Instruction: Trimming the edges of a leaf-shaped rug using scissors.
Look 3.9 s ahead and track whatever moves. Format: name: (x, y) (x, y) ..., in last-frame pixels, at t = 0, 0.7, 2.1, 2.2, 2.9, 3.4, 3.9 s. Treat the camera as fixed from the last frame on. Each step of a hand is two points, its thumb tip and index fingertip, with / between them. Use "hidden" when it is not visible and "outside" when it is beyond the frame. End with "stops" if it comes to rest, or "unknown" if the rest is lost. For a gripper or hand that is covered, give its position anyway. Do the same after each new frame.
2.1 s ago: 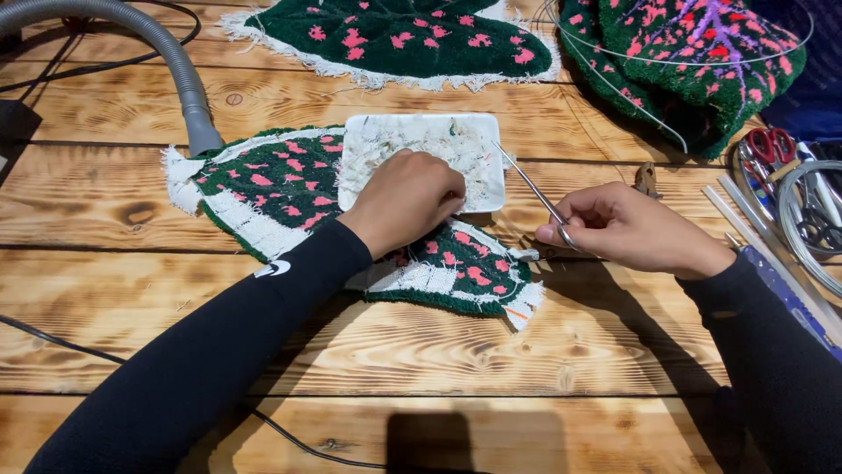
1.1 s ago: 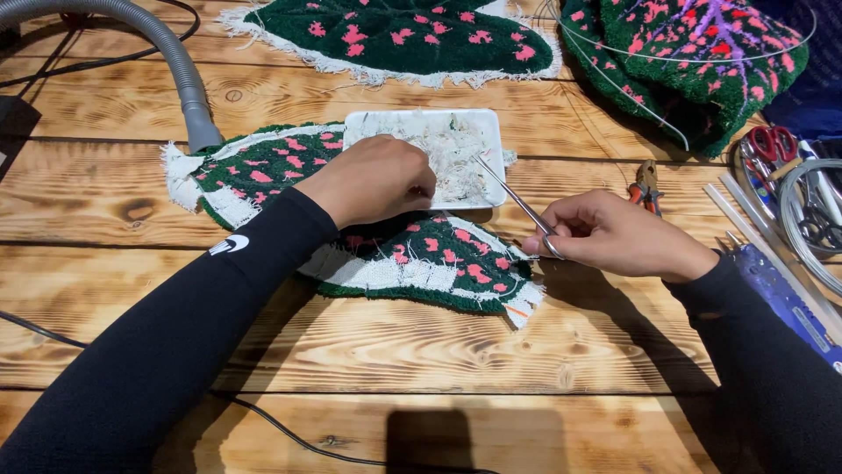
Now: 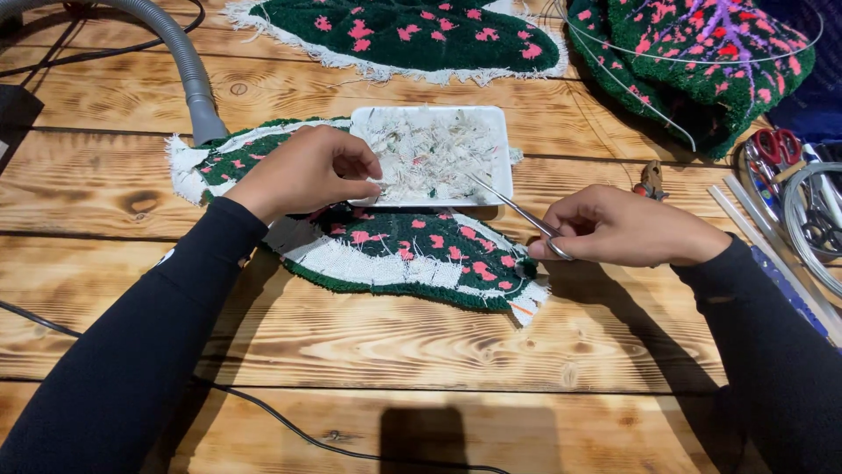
silver metal scissors: (521, 213) (521, 294) (518, 294) (517, 294) (520, 293) (518, 295) (511, 294)
left hand: (378, 192)/(375, 178) (432, 267)/(433, 256) (424, 143)/(413, 133) (426, 141)/(420, 125) (428, 125)/(433, 119) (448, 179)/(435, 185) (442, 271)/(434, 262)
right hand: (527, 256)/(582, 257) (560, 335)/(573, 313) (544, 334)/(545, 318) (545, 334)/(542, 320) (545, 333)/(548, 318) (546, 336)/(537, 318) (539, 341)/(537, 317)

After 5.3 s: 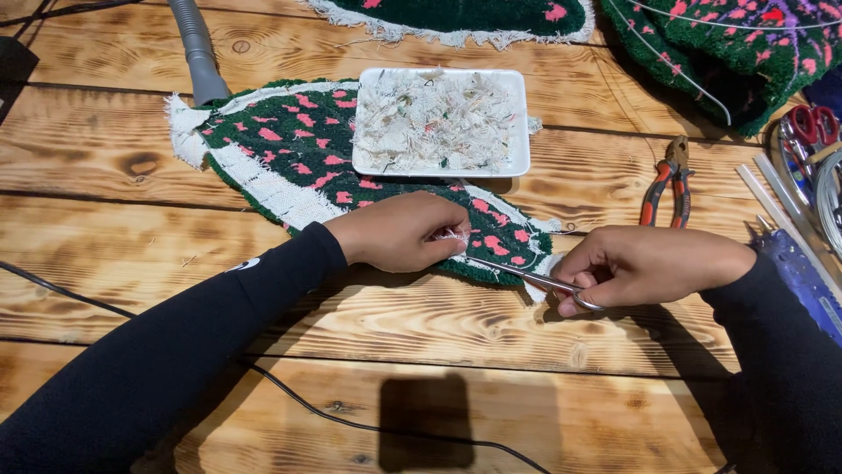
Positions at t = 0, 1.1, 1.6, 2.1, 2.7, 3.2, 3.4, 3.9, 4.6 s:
left hand: (464, 248)/(457, 240) (461, 246)/(455, 239) (454, 250)/(442, 242) (457, 248)/(443, 238) (456, 248)/(449, 240) (446, 250)/(435, 241) stops
right hand: (559, 317)/(576, 310) (567, 301)/(543, 297) (549, 315)/(540, 301) (560, 301)/(535, 291) (548, 304)/(536, 291) (547, 309)/(552, 301) (546, 307)/(554, 298) (537, 308)/(549, 300) (543, 304)/(552, 294)

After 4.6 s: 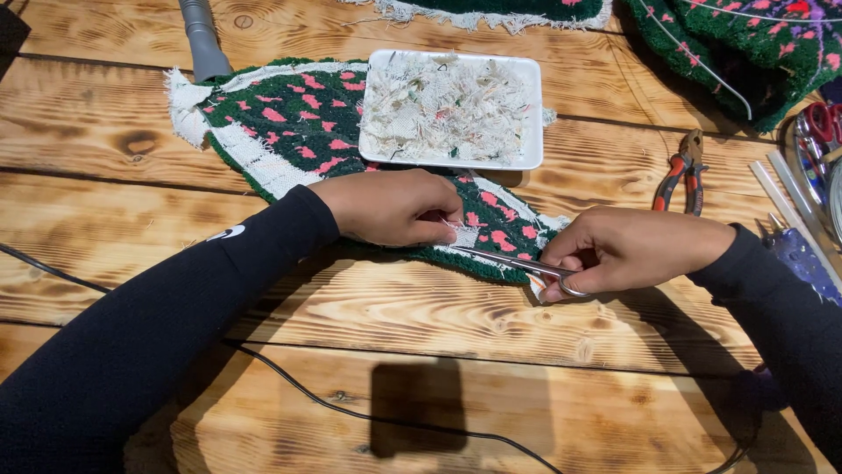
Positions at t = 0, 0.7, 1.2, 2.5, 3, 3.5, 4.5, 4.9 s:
silver metal scissors: (528, 265) (523, 264) (546, 252) (520, 283) (521, 275) (525, 271) stops
left hand: (454, 240)/(440, 230) (455, 239)/(440, 230) (508, 147)/(498, 139) (415, 285)/(404, 254) (435, 269)/(435, 243) (452, 245)/(439, 237) (458, 182)/(471, 170) (492, 124)/(496, 99)
right hand: (551, 300)/(561, 290) (554, 291)/(537, 293) (578, 297)/(567, 296) (542, 334)/(554, 315) (540, 325)/(559, 302) (555, 315)/(549, 296) (560, 309)/(555, 298) (550, 311)/(553, 299)

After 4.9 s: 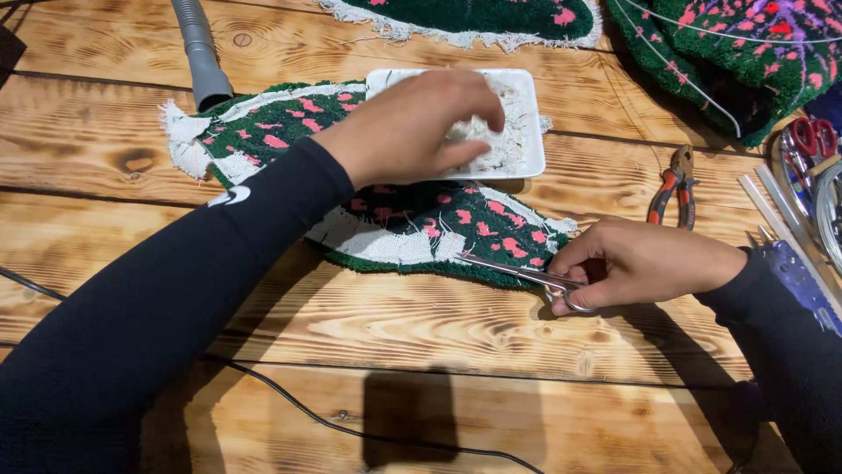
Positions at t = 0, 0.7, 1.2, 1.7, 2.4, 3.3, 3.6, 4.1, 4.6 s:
left hand: (492, 133)/(496, 110) (463, 237)/(453, 233) (465, 250)/(461, 246) (466, 238)/(449, 233) (467, 254)/(460, 242) (463, 244)/(455, 240) stops
right hand: (552, 315)/(553, 303) (566, 314)/(562, 298) (556, 314)/(557, 297) (557, 312)/(557, 299) (550, 310)/(549, 294) (554, 311)/(569, 301) (557, 308)/(582, 295) (564, 300)/(579, 293) (562, 305)/(556, 299)

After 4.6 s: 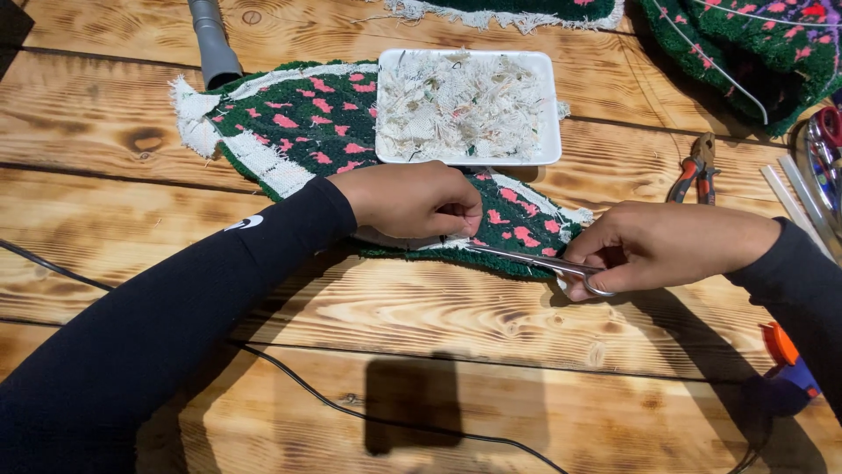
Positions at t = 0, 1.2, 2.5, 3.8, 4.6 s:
silver metal scissors: (542, 261) (531, 258) (530, 256) stops
right hand: (572, 300)/(565, 294) (572, 287)/(558, 287) (559, 297)/(565, 284) (550, 295)/(586, 275) (547, 296)/(574, 274)

